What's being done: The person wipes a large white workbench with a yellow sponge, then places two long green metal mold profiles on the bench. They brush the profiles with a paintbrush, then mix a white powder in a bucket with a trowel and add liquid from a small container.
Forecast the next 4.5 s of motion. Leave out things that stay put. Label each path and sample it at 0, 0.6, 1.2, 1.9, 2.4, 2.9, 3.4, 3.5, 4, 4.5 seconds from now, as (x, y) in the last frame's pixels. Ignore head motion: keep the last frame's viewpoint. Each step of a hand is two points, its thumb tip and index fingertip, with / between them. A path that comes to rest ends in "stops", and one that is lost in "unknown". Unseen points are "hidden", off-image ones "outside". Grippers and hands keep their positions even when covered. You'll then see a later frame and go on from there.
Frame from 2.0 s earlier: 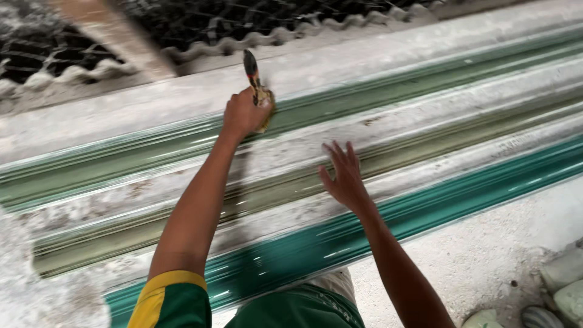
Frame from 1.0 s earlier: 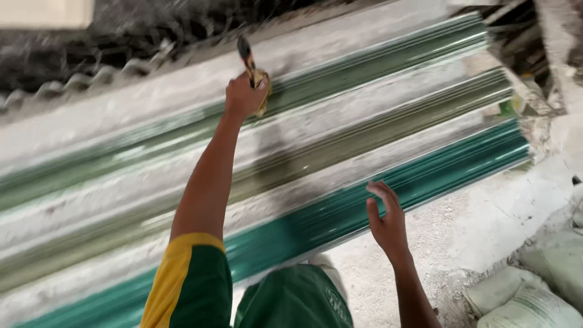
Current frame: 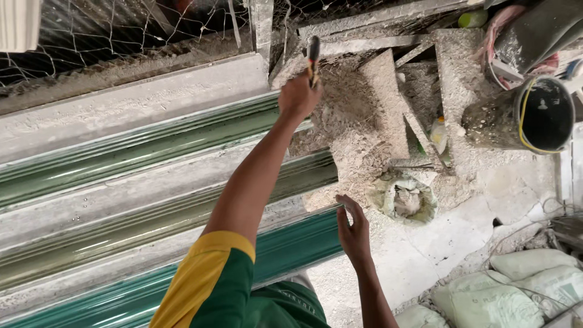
paintbrush with yellow bristles: (313, 69) (165, 129) outside outside outside outside outside outside outside outside
left hand: (320, 83)/(312, 79) (182, 130)/(171, 118) outside outside outside outside outside outside outside outside
right hand: (340, 208)/(338, 197) (291, 205)/(290, 193) (44, 294)/(54, 277) outside outside outside outside outside outside outside

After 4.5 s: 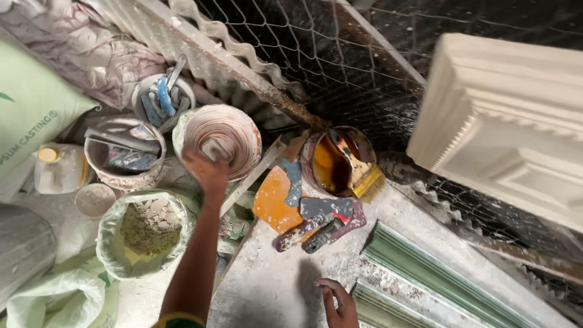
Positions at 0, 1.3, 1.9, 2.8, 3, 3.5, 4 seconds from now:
orange plaster-coated bucket: (221, 143) (281, 276) (281, 309) stops
small black rectangular container: (216, 149) (259, 264) (292, 301) (281, 292) (281, 294) (283, 286) (288, 316)
left hand: (215, 144)/(189, 132) outside/(229, 314) outside/(279, 288) (282, 307)/(269, 262) (281, 302)/(269, 266) (302, 317)/(271, 278) (284, 304)/(277, 279)
right hand: (325, 289)/(319, 283) (251, 311)/(266, 285) outside/(315, 280) (314, 292)/(293, 256) (311, 289)/(291, 262) (308, 277)/(281, 267) (294, 310)/(295, 272)

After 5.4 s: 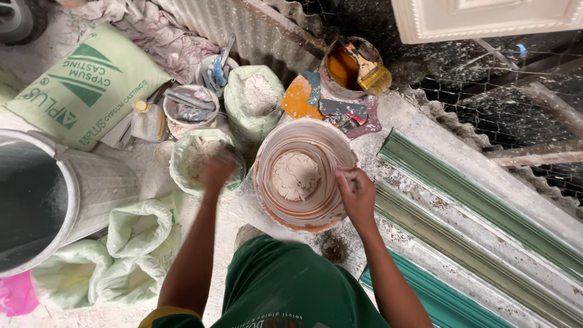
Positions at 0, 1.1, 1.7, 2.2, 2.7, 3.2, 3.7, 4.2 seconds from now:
orange plaster-coated bucket: (305, 175) (317, 204) (308, 193) (317, 187) (298, 181) (288, 194) (290, 198) (286, 193)
small black rectangular container: (226, 155) (314, 116) (323, 107) stops
left hand: (224, 144)/(209, 130) (296, 95)/(303, 102) (274, 144)/(276, 142) (279, 163)/(292, 167) (241, 147)/(261, 145) (262, 179)/(260, 160) (290, 169)/(278, 146) (249, 160)/(250, 145)
right hand: (338, 174)/(338, 172) (354, 222)/(359, 206) (337, 206)/(319, 199) (342, 193)/(330, 183) (357, 177)/(343, 163) (322, 179)/(332, 159) (328, 181)/(334, 158) (338, 148)/(327, 140)

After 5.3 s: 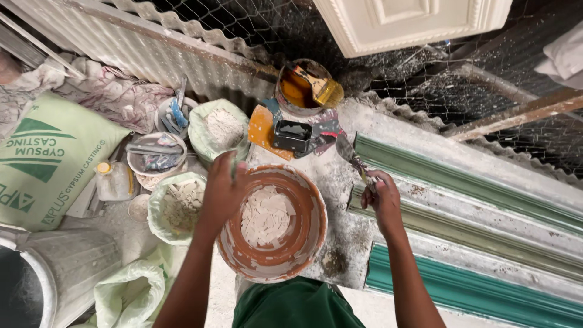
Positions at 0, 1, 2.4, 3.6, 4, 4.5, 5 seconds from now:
orange plaster-coated bucket: (272, 223) (261, 212) (240, 227) (236, 211) (243, 212) stops
metal trowel with speckled handle: (356, 162) (294, 241) (194, 232) (241, 202) (226, 204) (228, 194) (251, 202)
left hand: (240, 166)/(235, 154) (277, 220)/(276, 209) (182, 215)/(208, 200) (263, 210)/(261, 210) (245, 205)/(246, 205) (248, 208)/(248, 208) (261, 204)/(259, 210)
right hand: (377, 181)/(366, 175) (302, 169)/(287, 165) (259, 192)/(249, 173) (247, 182)/(240, 163) (255, 182)/(249, 165) (255, 185)/(247, 166) (250, 188)/(240, 169)

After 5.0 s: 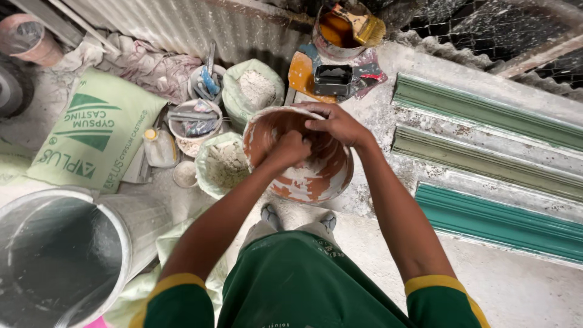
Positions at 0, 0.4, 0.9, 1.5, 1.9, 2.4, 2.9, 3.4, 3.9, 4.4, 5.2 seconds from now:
orange plaster-coated bucket: (298, 155) (301, 154) (306, 156) (296, 142) (287, 145) (287, 149) (286, 148) (294, 148) (291, 152) (285, 157) (292, 149)
metal trowel with speckled handle: (305, 139) (322, 151) (323, 205) (269, 178) (262, 166) (296, 193) (286, 184) (245, 162) (260, 124) (278, 168) (299, 180)
left hand: (308, 151)/(305, 158) (315, 164)/(311, 165) (329, 220)/(322, 207) (271, 208)/(271, 189) (277, 198)/(272, 187) (278, 194)/(279, 183) (265, 191)/(269, 182) (247, 164)/(247, 168) (253, 145)/(258, 136) (295, 178)/(292, 171) (280, 181)/(280, 176)
right hand: (303, 126)/(292, 109) (320, 127)/(312, 109) (336, 134)/(333, 113) (326, 130)/(322, 103) (314, 130)/(305, 101) (313, 134)/(299, 105) (309, 133)/(296, 105) (323, 130)/(307, 104) (309, 132)/(290, 108) (298, 137)/(282, 113) (316, 132)/(304, 107)

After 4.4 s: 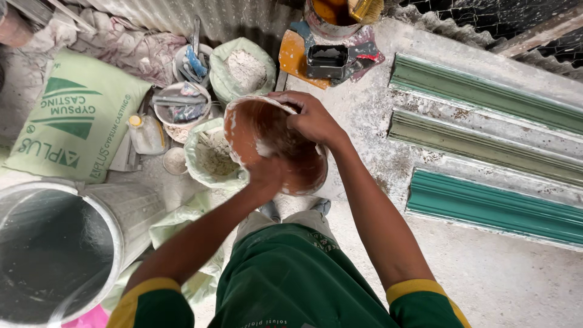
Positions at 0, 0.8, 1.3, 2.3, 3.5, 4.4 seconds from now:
orange plaster-coated bucket: (276, 145) (283, 136) (311, 128) (310, 131) (189, 81) (336, 156)
metal trowel with speckled handle: (271, 155) (292, 167) (318, 122) (312, 141) hidden (255, 112)
left hand: (288, 166)/(285, 158) (272, 169)/(272, 164) (320, 120)/(325, 130) (304, 156)/(300, 148) (209, 108)/(200, 98) (259, 132)/(253, 120)
right hand: (290, 124)/(272, 98) (309, 118)/(296, 91) (350, 107)/(350, 90) (348, 144)/(354, 121) (236, 116)/(219, 105) (383, 150)/(378, 134)

